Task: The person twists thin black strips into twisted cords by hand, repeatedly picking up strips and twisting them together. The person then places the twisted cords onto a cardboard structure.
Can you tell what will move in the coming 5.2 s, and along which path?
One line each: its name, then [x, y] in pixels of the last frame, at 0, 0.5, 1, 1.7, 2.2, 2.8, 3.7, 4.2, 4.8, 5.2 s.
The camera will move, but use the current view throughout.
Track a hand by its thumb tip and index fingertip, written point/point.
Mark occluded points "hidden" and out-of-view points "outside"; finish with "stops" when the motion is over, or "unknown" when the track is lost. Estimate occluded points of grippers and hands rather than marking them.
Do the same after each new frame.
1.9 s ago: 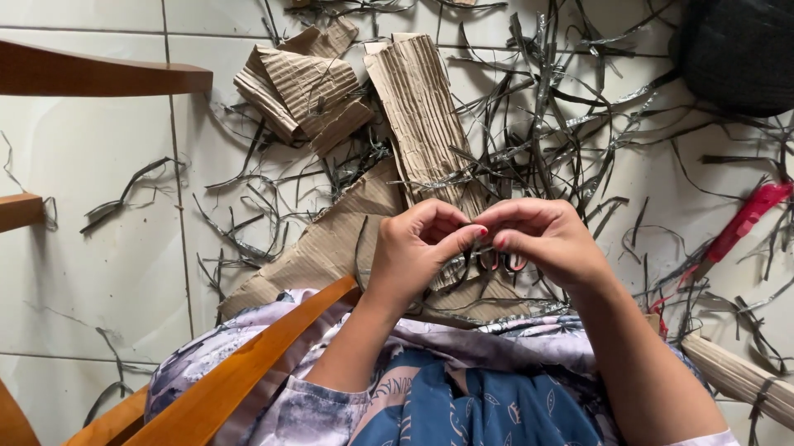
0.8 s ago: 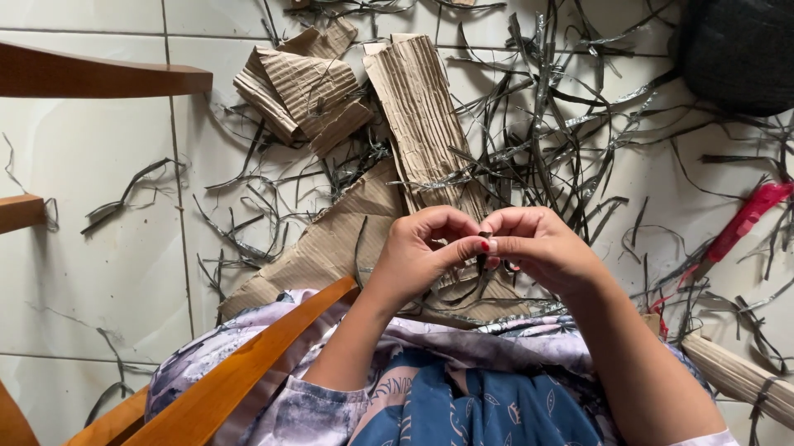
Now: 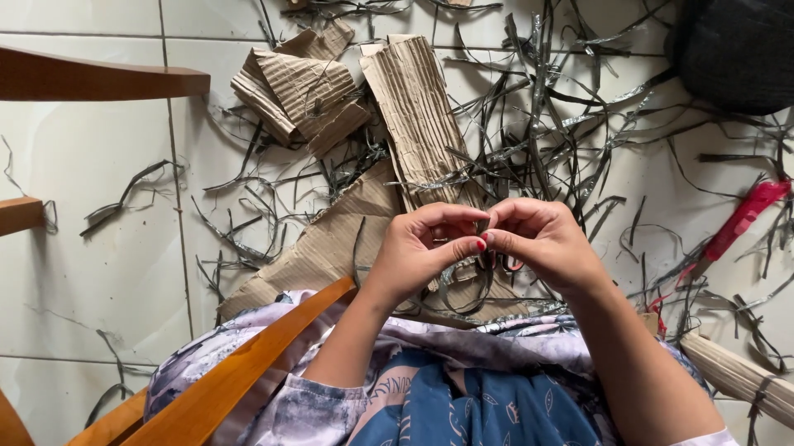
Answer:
thin black plastic strip: [485, 253] [481, 248] [483, 247] [479, 251] [474, 239] [446, 227] [419, 216] [492, 228] hidden hidden
left hand: [488, 240]/[483, 209] [483, 234]/[473, 217] [473, 231]/[472, 219] [476, 234]/[479, 232] [457, 217]/[459, 214] [401, 182]/[411, 185] [410, 178]/[435, 196] [475, 257]/[472, 246] [410, 259]/[403, 242] [449, 234]/[441, 220]
right hand: [481, 236]/[482, 230] [483, 232]/[484, 227] [483, 236]/[483, 228] [481, 235]/[480, 233] [504, 212]/[503, 212] [493, 215]/[495, 223] [488, 246]/[486, 218] [499, 202]/[515, 229] [514, 192]/[533, 157] [485, 210]/[470, 211]

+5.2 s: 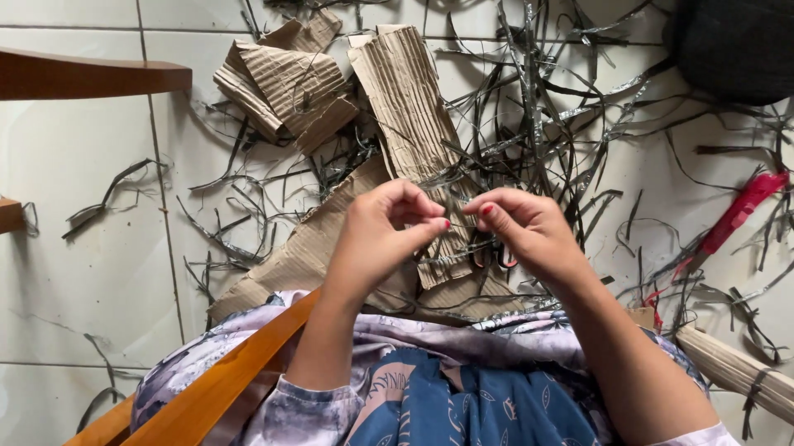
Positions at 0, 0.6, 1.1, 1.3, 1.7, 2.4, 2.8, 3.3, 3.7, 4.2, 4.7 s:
long black plastic strip: hidden hidden hidden [450, 227] [468, 225] [485, 213] [493, 219] [489, 218] [488, 223] [485, 227] [478, 217]
left hand: [443, 231]/[434, 217] [375, 223]/[370, 223] [386, 226]/[388, 235] [426, 215]/[430, 201] [460, 207]/[451, 186] [477, 213]/[475, 195] [483, 223]/[485, 198] [478, 232]/[479, 187] [475, 223]/[487, 208] [484, 226]/[476, 207] [478, 212]/[466, 196]
right hand: [480, 205]/[465, 207] [499, 200]/[504, 183] [477, 220]/[472, 201] [457, 238]/[448, 219] [471, 250]/[478, 254] [493, 209]/[497, 193] [500, 205]/[497, 217] [500, 203]/[495, 210] [508, 199]/[500, 212] [489, 212]/[488, 199] [476, 230]/[484, 198]

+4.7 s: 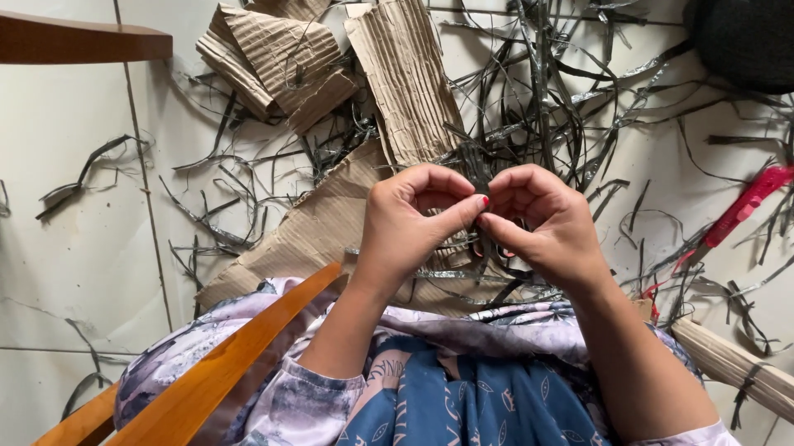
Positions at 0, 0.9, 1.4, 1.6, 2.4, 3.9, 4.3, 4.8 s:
left hand: [483, 204]/[470, 187] [463, 198]/[474, 172] [472, 206]/[470, 165] [478, 201]/[471, 167] [473, 204]/[463, 141] [484, 214]/[484, 201] [486, 205]/[486, 200] [466, 184]/[467, 177]
right hand: [478, 222]/[488, 188] [490, 209]/[488, 193] [483, 208]/[484, 199] [486, 211]/[487, 200] [485, 200]/[487, 199] [497, 202]/[494, 193] [497, 198]/[496, 195] [501, 204]/[503, 205]

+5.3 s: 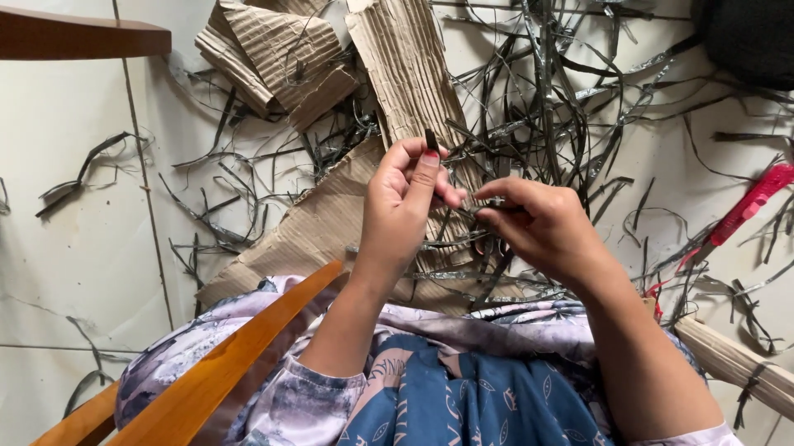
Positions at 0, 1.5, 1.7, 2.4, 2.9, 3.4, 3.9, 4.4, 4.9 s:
long black plastic strip: [457, 204] [445, 201] [470, 242] [487, 297] [559, 149] [502, 176] [485, 183] [492, 188] [495, 188]
left hand: [430, 151]/[443, 156] [405, 152]/[407, 156] [409, 208]/[418, 233] [509, 278]/[522, 302] [491, 191]/[504, 190] [486, 211]/[503, 201] [482, 179]/[481, 168] [484, 192]/[485, 187] [488, 196]/[489, 189]
right hand: [487, 213]/[481, 197] [493, 237]/[491, 228] [511, 179]/[523, 203] [549, 131]/[567, 122] [524, 178]/[525, 162] [495, 193]/[511, 153] [476, 221]/[500, 189] [501, 188]/[499, 183] [501, 193]/[500, 190]

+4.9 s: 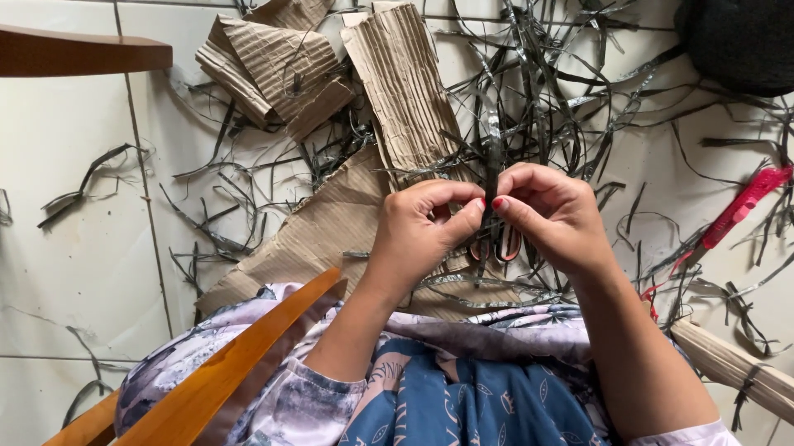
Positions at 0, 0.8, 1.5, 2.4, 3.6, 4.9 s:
left hand: [482, 204]/[484, 197] [483, 198]/[485, 191] [488, 208]/[489, 195] [483, 208]/[479, 199] [485, 215]/[479, 209] [482, 220]/[478, 216]
right hand: [496, 200]/[495, 198] [496, 205]/[492, 209] [498, 207]/[494, 211] [485, 204]/[487, 194] [481, 203]/[475, 187] [493, 213]/[497, 209]

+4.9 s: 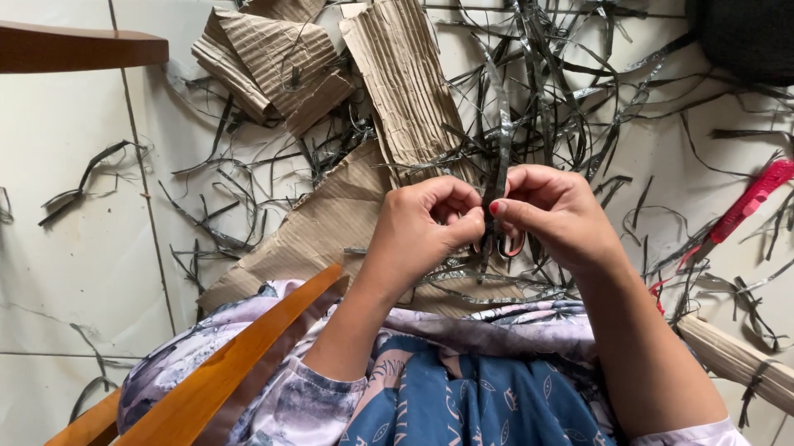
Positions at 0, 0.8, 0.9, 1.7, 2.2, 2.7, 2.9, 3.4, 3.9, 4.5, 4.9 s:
long black plastic strip: [495, 198] [490, 202] [489, 202] [493, 197] [491, 203] [478, 190] [475, 185] [490, 186] [517, 200] [481, 185] [465, 178]
left hand: [484, 218]/[480, 213] [482, 198]/[480, 194] [484, 199]/[479, 195] [483, 214]/[479, 210] [485, 214]/[484, 212] [449, 185]/[455, 183] [434, 177]/[440, 177] [398, 160]/[405, 166] [476, 207]/[478, 230] [411, 162]/[436, 200] [492, 197]/[497, 175]
right hand: [495, 209]/[500, 205] [495, 208]/[495, 202] [494, 208]/[495, 201] [489, 208]/[489, 208] [491, 211]/[493, 213] [507, 198]/[503, 198] [513, 186]/[506, 183] [572, 140]/[565, 138] [607, 123]/[600, 134] [553, 141]/[548, 165] [578, 136]/[583, 108]

